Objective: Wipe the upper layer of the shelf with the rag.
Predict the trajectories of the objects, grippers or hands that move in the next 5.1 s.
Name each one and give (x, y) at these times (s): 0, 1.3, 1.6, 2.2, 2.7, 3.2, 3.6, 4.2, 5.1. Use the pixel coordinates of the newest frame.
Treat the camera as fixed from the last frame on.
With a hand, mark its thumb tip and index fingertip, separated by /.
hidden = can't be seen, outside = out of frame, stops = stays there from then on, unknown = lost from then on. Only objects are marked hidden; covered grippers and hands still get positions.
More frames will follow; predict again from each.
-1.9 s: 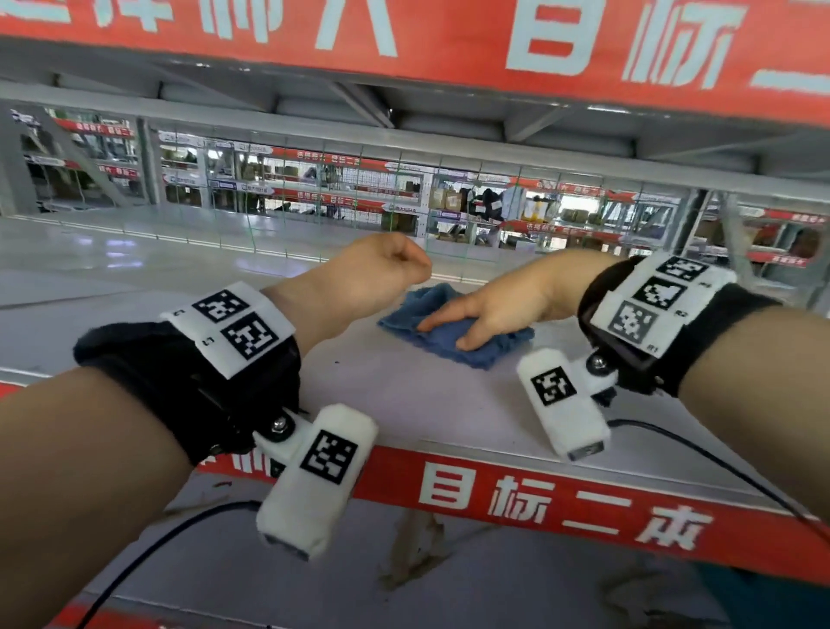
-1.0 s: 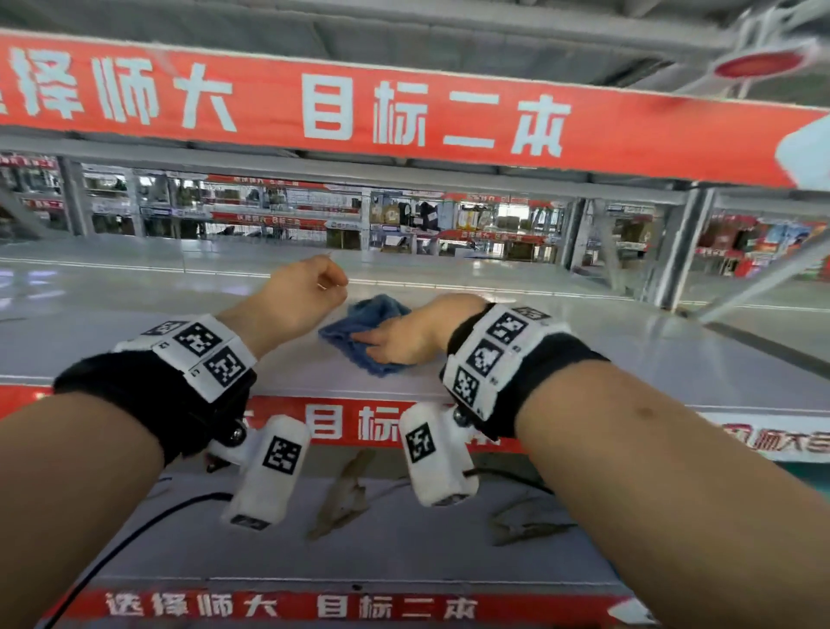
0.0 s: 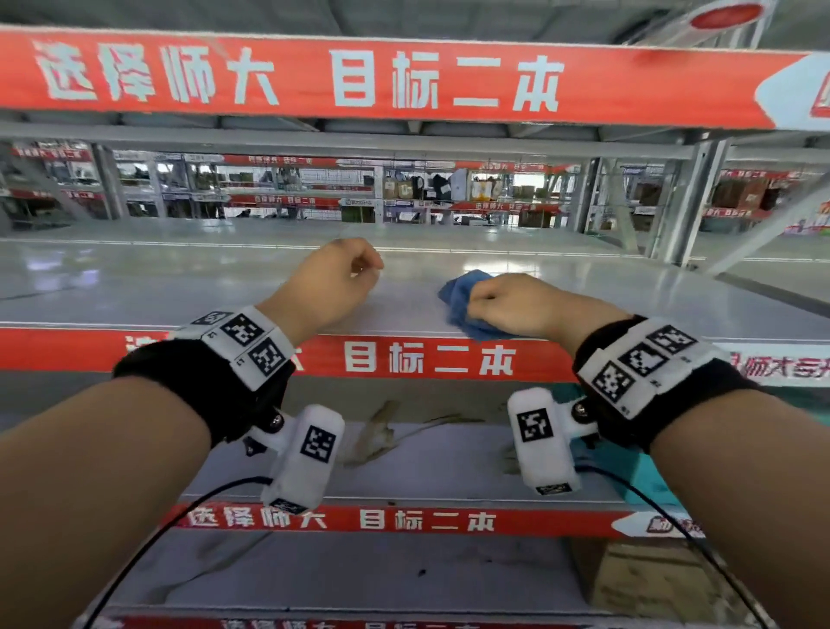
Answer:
blue rag: (472, 302) (325, 307) (389, 296) (270, 307) (259, 309) (324, 315) (457, 306) (338, 308) (173, 295)
left hand: (373, 261)/(382, 262) (234, 276)/(252, 255) (216, 278)/(234, 252) (190, 283)/(212, 261) (195, 283)/(208, 261) (253, 286)/(263, 267) (300, 290)/(307, 271) (213, 271)/(218, 253) (29, 262)/(40, 246)
right hand: (476, 306)/(484, 326) (308, 311)/(314, 313) (370, 303)/(381, 301) (262, 303)/(266, 316) (257, 300)/(252, 307) (289, 306)/(309, 303) (417, 304)/(440, 330) (298, 310)/(314, 335) (131, 298)/(162, 297)

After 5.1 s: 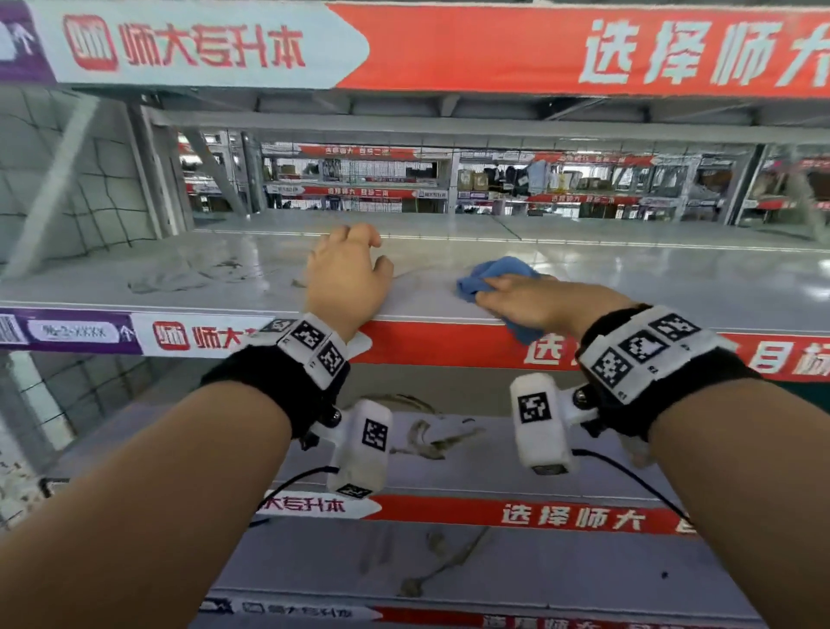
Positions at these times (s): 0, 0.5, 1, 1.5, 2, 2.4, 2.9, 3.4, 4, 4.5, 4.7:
blue rag: (503, 289) (472, 280) (436, 292) (501, 293) (561, 301) (652, 295) (602, 272) (646, 256) (531, 260) (512, 254) (473, 262)
left hand: (381, 254)/(377, 236) (364, 239)/(367, 220) (366, 247)/(366, 227) (414, 248)/(414, 227) (481, 236)/(482, 217) (556, 227)/(551, 207) (573, 211)/(573, 196) (559, 214)/(555, 211) (527, 218)/(526, 212) (476, 250)/(463, 232) (473, 263)/(459, 243)
right hand: (474, 292)/(470, 291) (431, 282)/(439, 304) (395, 304)/(411, 283) (461, 283)/(469, 279) (541, 295)/(533, 290) (644, 304)/(633, 291) (599, 278)/(586, 273) (656, 265)/(643, 268) (547, 268)/(523, 270) (520, 267)/(512, 266) (488, 264)/(465, 259)

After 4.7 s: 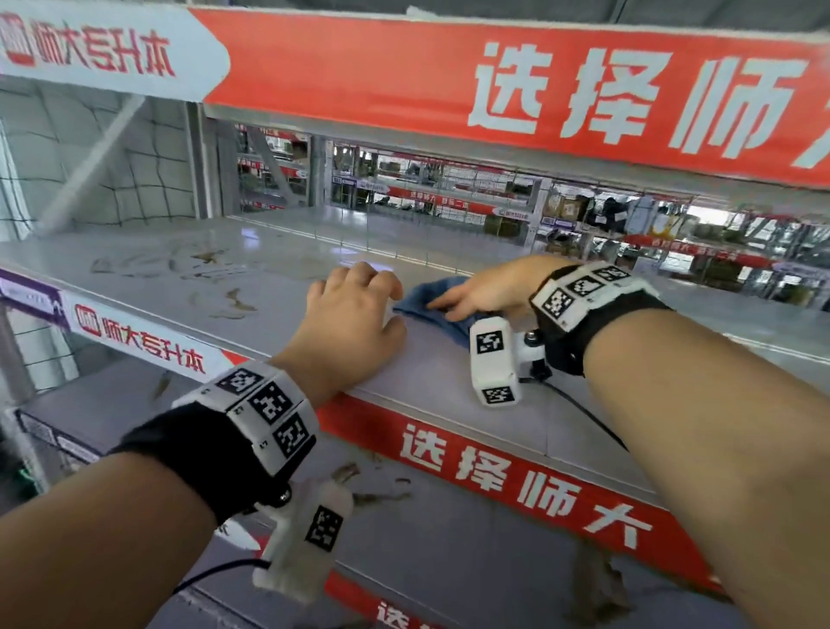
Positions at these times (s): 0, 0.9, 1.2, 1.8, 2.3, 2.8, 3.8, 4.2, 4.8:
blue rag: (438, 305) (497, 339) (530, 384) (696, 430) (543, 390) (316, 345) (432, 351) (301, 336) (423, 357)
left hand: (402, 311)/(399, 283) (404, 314)/(400, 287) (404, 304)/(400, 280) (509, 355)/(505, 327) (411, 339)/(417, 320) (283, 305)/(300, 288) (433, 377)/(436, 362) (301, 351)/(284, 351) (448, 404)/(472, 371)
right hand: (450, 312)/(436, 300) (486, 342)/(481, 333) (511, 390)/(505, 385) (690, 431)/(696, 421) (514, 410)/(512, 390) (293, 339)/(302, 360) (496, 318)/(547, 256) (394, 313)/(441, 243) (562, 361)/(570, 350)

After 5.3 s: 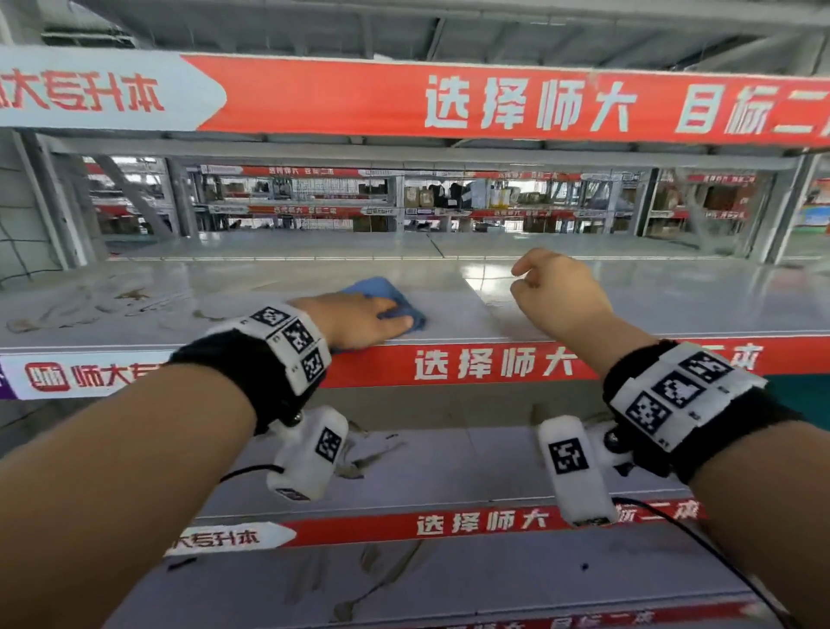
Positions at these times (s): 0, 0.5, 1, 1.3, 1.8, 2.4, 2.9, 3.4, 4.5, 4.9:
blue rag: (383, 305) (462, 320) (299, 299) (222, 303) (146, 301) (360, 300) (482, 304) (387, 308) (361, 306) (427, 312)
left hand: (414, 321)/(400, 303) (475, 324)/(474, 315) (311, 312)/(316, 295) (227, 317)/(245, 297) (162, 309)/(156, 320) (385, 315)/(393, 298) (525, 326)/(523, 306) (418, 321)/(406, 311) (384, 308)/(362, 320) (450, 313)/(447, 322)
right hand: (521, 278)/(513, 271) (512, 273)/(505, 268) (380, 266)/(378, 260) (289, 273)/(293, 267) (285, 278)/(290, 271) (478, 281)/(475, 275) (564, 306)/(575, 285) (568, 314)/(568, 291) (553, 321)/(568, 285) (451, 289)/(458, 265)

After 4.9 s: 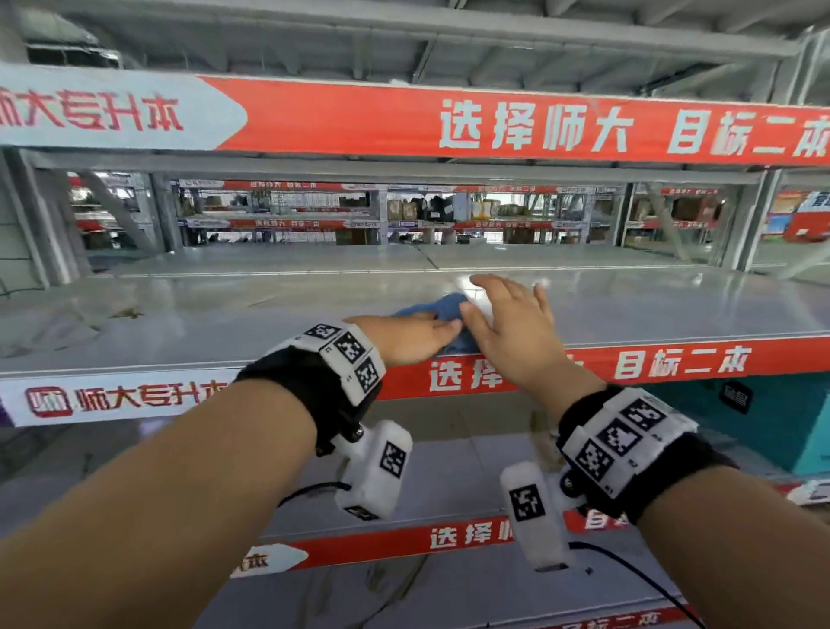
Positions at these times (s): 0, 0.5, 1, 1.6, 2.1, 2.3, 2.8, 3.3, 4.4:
blue rag: (441, 324) (300, 312) (302, 327) (365, 297) (349, 301) (330, 293) (245, 297) (295, 285) (252, 322)
left hand: (466, 325)/(459, 333) (316, 318)/(320, 301) (331, 294)/(329, 282) (373, 311)/(376, 309) (316, 264)/(324, 264) (286, 255)/(295, 255) (225, 239)/(235, 238) (195, 225)/(201, 218) (226, 279)/(241, 270)
right hand: (467, 302)/(470, 278) (389, 287)/(411, 278) (383, 288)/(407, 282) (430, 284)/(440, 260) (336, 286)/(346, 292) (332, 290)/(348, 297) (242, 299)/(256, 315) (276, 279)/(287, 295) (230, 328)/(240, 336)

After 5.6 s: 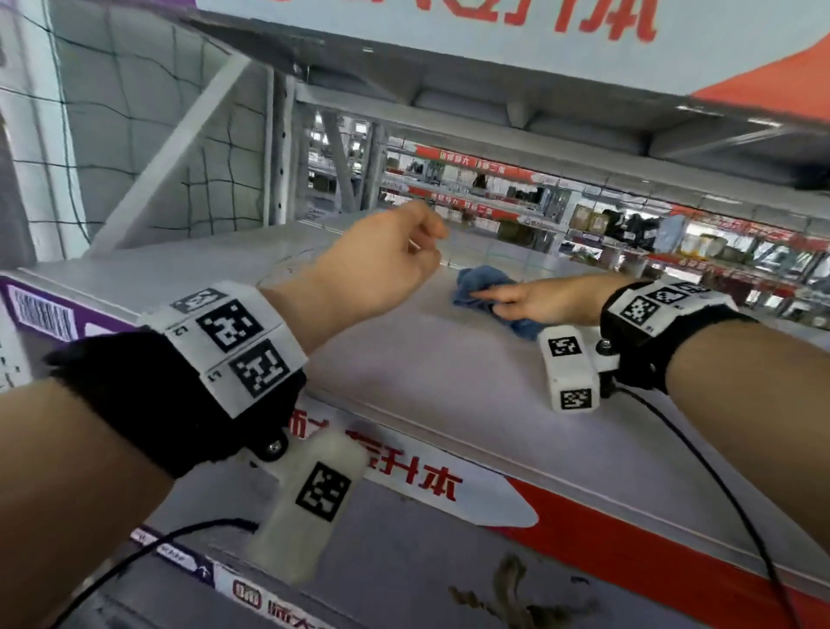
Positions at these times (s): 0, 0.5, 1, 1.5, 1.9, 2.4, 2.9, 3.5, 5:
blue rag: (495, 297) (436, 280) (513, 294) (453, 320) (535, 387) (452, 343) (582, 405) (647, 451) (257, 318)
left hand: (432, 245)/(446, 233) (414, 245)/(427, 234) (392, 227)/(407, 220) (382, 244)/(400, 244) (407, 287)/(429, 279) (389, 278)/(410, 267) (509, 344)/(537, 335) (577, 389)/(603, 379) (271, 323)/(313, 306)
right hand: (493, 315)/(469, 305) (409, 291)/(416, 299) (499, 311)/(512, 314) (425, 345)/(441, 356) (513, 381)/(511, 424) (418, 352)/(412, 359) (546, 436)/(536, 420) (613, 479)/(584, 439) (346, 272)/(367, 263)

